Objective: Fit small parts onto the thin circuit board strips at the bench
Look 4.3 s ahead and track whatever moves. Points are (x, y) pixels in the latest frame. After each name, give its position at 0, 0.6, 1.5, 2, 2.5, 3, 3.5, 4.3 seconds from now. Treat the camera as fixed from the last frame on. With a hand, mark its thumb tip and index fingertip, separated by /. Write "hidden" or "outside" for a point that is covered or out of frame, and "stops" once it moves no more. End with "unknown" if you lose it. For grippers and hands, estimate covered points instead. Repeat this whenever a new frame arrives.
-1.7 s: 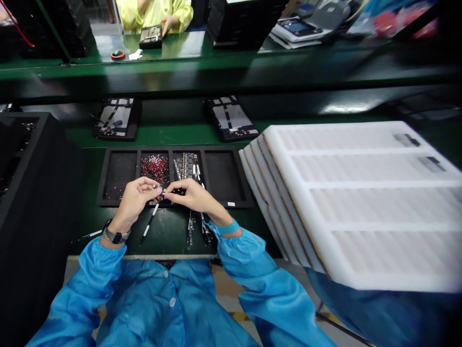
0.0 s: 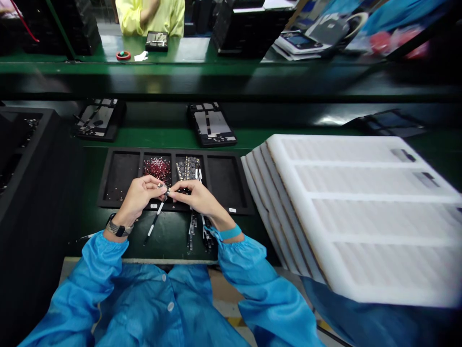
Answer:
thin circuit board strip with ribbon cable: (159, 211) (159, 212) (119, 158) (116, 159) (136, 165) (140, 169) (141, 171) (136, 87)
bunch of circuit board strips: (199, 226) (199, 226) (199, 226) (199, 226) (199, 226) (199, 226) (199, 226) (199, 216)
left hand: (171, 191)/(163, 186) (172, 192)/(164, 188) (97, 162)/(92, 159) (115, 166)/(111, 160) (137, 173)/(133, 169) (142, 176)/(136, 174) (145, 180)/(139, 176) (140, 117)/(147, 114)
right hand: (167, 194)/(169, 198) (167, 195)/(168, 197) (139, 173)/(143, 171) (145, 163)/(145, 163) (143, 177)/(144, 179) (148, 179)/(148, 182) (146, 184)/(150, 186) (193, 175)/(188, 179)

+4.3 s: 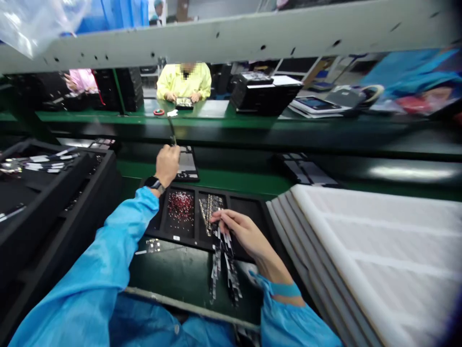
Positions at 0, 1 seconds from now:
thin circuit board strip with ribbon cable: (173, 137) (167, 167)
left hand: (174, 158)/(179, 156) (153, 250)/(156, 242)

